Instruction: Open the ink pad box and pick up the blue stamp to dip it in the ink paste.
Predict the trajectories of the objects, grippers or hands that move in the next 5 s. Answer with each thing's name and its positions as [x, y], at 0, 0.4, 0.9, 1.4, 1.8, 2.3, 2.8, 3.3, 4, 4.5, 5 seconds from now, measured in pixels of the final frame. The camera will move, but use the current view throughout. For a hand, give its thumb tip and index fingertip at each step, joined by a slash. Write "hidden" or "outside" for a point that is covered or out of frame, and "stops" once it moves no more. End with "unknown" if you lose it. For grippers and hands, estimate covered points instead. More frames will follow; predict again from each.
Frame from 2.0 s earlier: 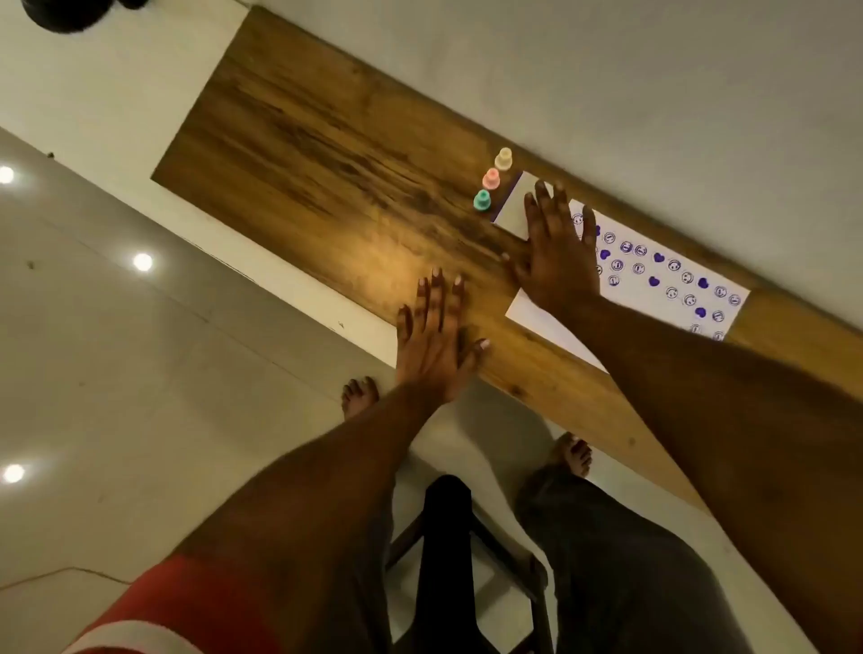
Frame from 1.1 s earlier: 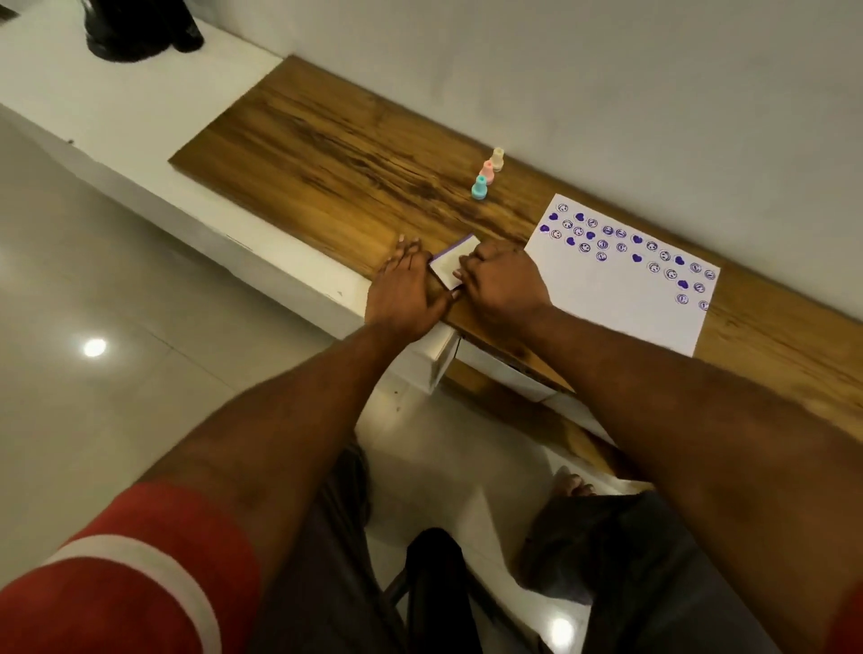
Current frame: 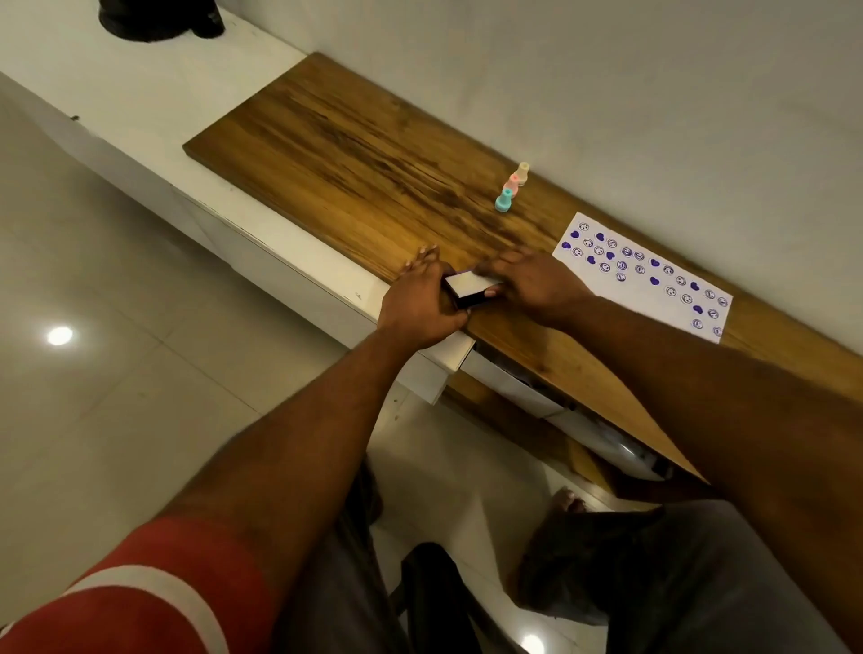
purple ink pad box with white lid: [471, 289] [475, 280] [473, 273] [472, 271] [471, 270] [472, 271] [479, 270] [471, 267] [473, 274] stops
blue stamp: [504, 200] [504, 200] [504, 200] [504, 200] [502, 201] [506, 204] [523, 271] [527, 317] [525, 311] [513, 306] [513, 314]
left hand: [470, 311]/[450, 272] [472, 310]/[439, 252] [472, 310]/[426, 235] [472, 309]/[421, 234] [478, 283]/[417, 218] [479, 278]/[418, 215] [501, 294]/[451, 226] [519, 332]/[508, 276] [522, 323]/[514, 298] [508, 323]/[503, 299] [514, 327]/[504, 309]
right hand: [490, 288]/[479, 267] [478, 253]/[475, 256] [468, 243]/[473, 235] [465, 250]/[469, 230] [495, 215]/[495, 181] [505, 214]/[506, 192] [526, 278]/[523, 260] [525, 323]/[526, 307] [523, 314]/[526, 307] [509, 309]/[528, 317] [515, 320]/[525, 313]

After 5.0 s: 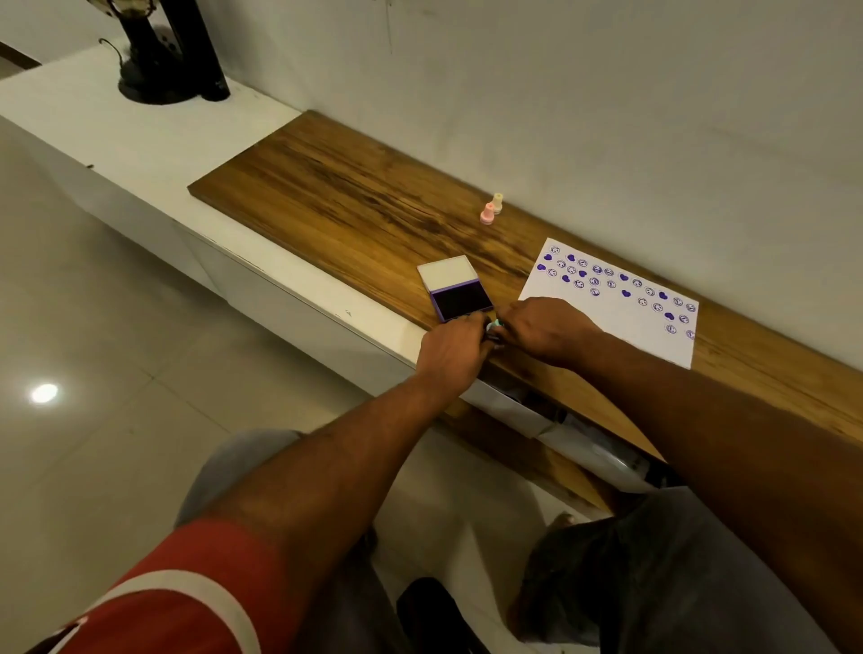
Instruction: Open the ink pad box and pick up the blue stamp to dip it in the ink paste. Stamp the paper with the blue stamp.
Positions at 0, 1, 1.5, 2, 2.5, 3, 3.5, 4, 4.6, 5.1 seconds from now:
purple ink pad box with white lid: [454, 289] [453, 287] [450, 283] [452, 284] [483, 290] [456, 288] stops
blue stamp: [495, 325] [488, 292] [521, 287] [553, 281] [584, 276] [617, 289] [623, 291] [639, 281] [659, 270] [636, 283]
left hand: [496, 333]/[485, 318] [464, 313]/[441, 278] [461, 311]/[441, 284] [466, 312]/[443, 282] [518, 300]/[489, 256] [623, 319]/[595, 290] [619, 324]/[589, 295] [617, 322]/[588, 298] [622, 324]/[592, 294] [616, 304]/[599, 289]
right hand: [496, 326]/[505, 321] [482, 288]/[495, 292] [466, 299]/[477, 292] [477, 312]/[475, 290] [589, 267]/[597, 295] [625, 277]/[620, 303] [624, 280]/[641, 306] [611, 283]/[620, 296] [671, 260]/[649, 288] [652, 276]/[636, 299]

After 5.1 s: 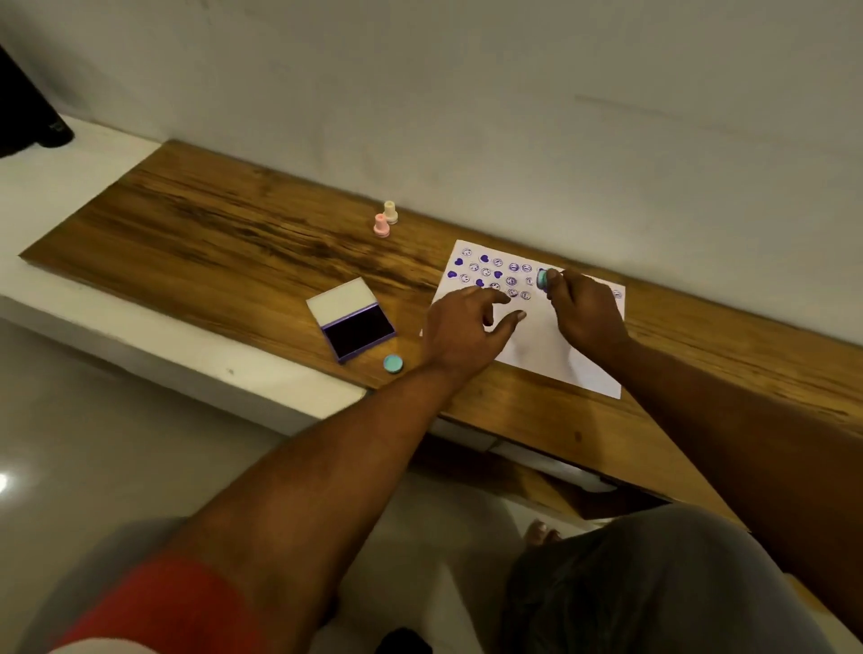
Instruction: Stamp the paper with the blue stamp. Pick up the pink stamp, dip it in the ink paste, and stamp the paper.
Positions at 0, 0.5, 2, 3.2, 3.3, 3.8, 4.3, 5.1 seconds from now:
blue stamp: [543, 279] [404, 338] [390, 352] [289, 300] [285, 297] [284, 299] [278, 290] [278, 290]
round blue stamp cap: [392, 363] [393, 363] hidden [292, 305] [289, 304] [286, 304] [280, 297] [280, 297]
left hand: [521, 308]/[504, 293] [397, 367]/[368, 342] [389, 368]/[377, 345] [293, 299]/[271, 301] [292, 298]/[268, 298] [300, 310]/[282, 310] [300, 308]/[280, 307] [314, 267]/[304, 279]
right hand: [557, 269]/[548, 295] [398, 335]/[415, 353] [394, 365]/[404, 351] [380, 354]/[413, 375] [377, 356]/[410, 375] [375, 355]/[409, 374] [377, 352]/[411, 373] [379, 240]/[393, 226]

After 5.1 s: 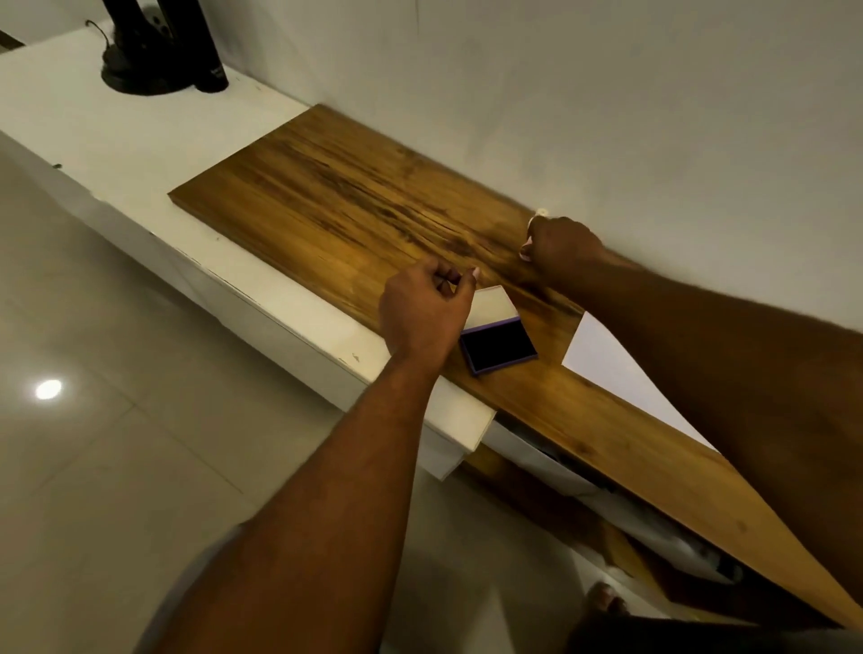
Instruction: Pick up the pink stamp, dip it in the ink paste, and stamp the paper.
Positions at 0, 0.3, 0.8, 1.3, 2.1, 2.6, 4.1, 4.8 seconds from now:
pink stamp: [526, 251] [556, 310] [602, 343] [568, 377] [567, 387] [565, 386] [602, 319] [718, 351]
round pink stamp cap: hidden hidden [561, 336] [502, 329] [431, 320] hidden hidden [425, 325]
left hand: [476, 268]/[458, 278] [527, 313]/[506, 295] [602, 361]/[570, 337] [562, 383]/[543, 352] [450, 319]/[424, 310] [508, 359]/[466, 309] [536, 359]/[487, 305] [700, 390]/[654, 341]
right hand: [525, 248]/[541, 236] [550, 303]/[558, 299] [580, 330]/[581, 326] [569, 366]/[574, 380] [561, 375]/[569, 390] [559, 372]/[567, 387] [599, 305]/[602, 338] [713, 336]/[705, 367]

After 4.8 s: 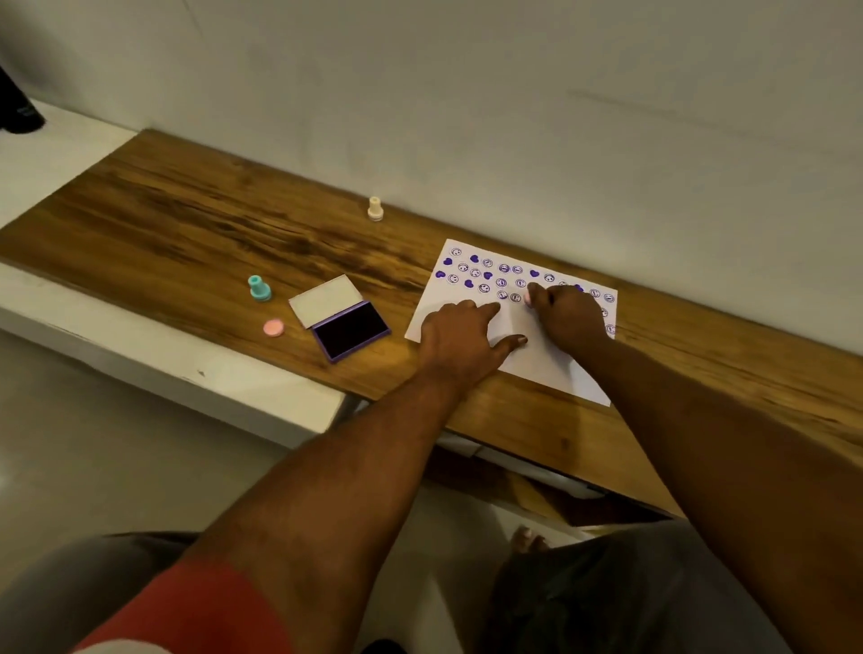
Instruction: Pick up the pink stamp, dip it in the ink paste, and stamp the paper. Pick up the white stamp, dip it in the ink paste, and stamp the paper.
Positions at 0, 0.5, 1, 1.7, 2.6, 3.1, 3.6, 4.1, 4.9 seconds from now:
pink stamp: [530, 297] [566, 194] [543, 224] [514, 264] [267, 315] [267, 321] [268, 314] [249, 304] [249, 304]
white stamp: [375, 208] [375, 208] [375, 208] [375, 208] [375, 208] [375, 208] [375, 208] [375, 208] [384, 289]
round pink stamp cap: [272, 326] [272, 326] [272, 326] [272, 326] [274, 328] [266, 322] [259, 317] [252, 312] [252, 312]
left hand: [522, 334]/[489, 299] [525, 336]/[489, 298] [523, 333]/[488, 298] [449, 309]/[426, 289] [268, 327]/[247, 320] [263, 326]/[251, 323] [261, 325]/[247, 316] [265, 305]/[205, 298] [315, 315]/[272, 289]
right hand: [533, 284]/[538, 313] [560, 183]/[575, 215] [528, 289]/[545, 297] [529, 251]/[509, 288] [245, 314]/[261, 295] [247, 321]/[259, 308] [249, 317]/[270, 307] [364, 233]/[385, 213] [374, 283]/[394, 281]

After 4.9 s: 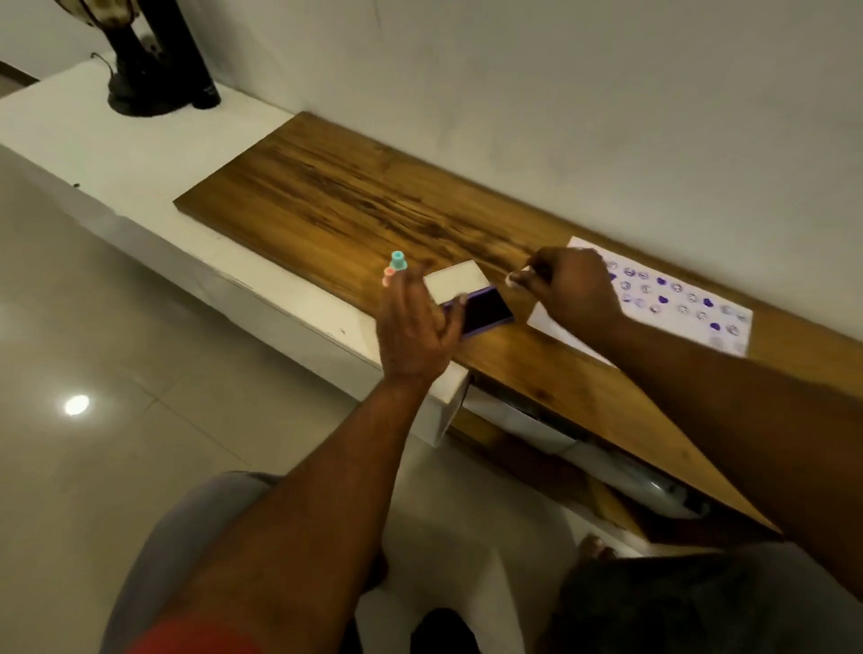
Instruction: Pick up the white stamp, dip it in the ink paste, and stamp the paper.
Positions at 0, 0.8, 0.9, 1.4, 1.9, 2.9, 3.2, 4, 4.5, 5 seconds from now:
white stamp: [516, 278] [524, 331] [522, 332] [537, 323] [522, 318] [476, 296] [575, 281] [684, 310] [716, 298] [750, 286]
round white stamp cap: [511, 281] [517, 336] [515, 337] [518, 347] stops
left hand: [460, 293]/[423, 265] [533, 337]/[518, 325] [530, 341]/[519, 325] [532, 346]/[518, 333] [490, 320]/[448, 274] [477, 320]/[455, 294] [534, 302]/[489, 269] [684, 349]/[640, 304] stops
right hand: [514, 271]/[528, 271] [532, 319]/[550, 339] [529, 325]/[548, 341] [537, 316]/[559, 333] [518, 309]/[537, 329] [470, 305]/[489, 305] [579, 272]/[598, 309] [694, 297]/[697, 333] [669, 308]/[680, 314] [779, 277]/[734, 303]

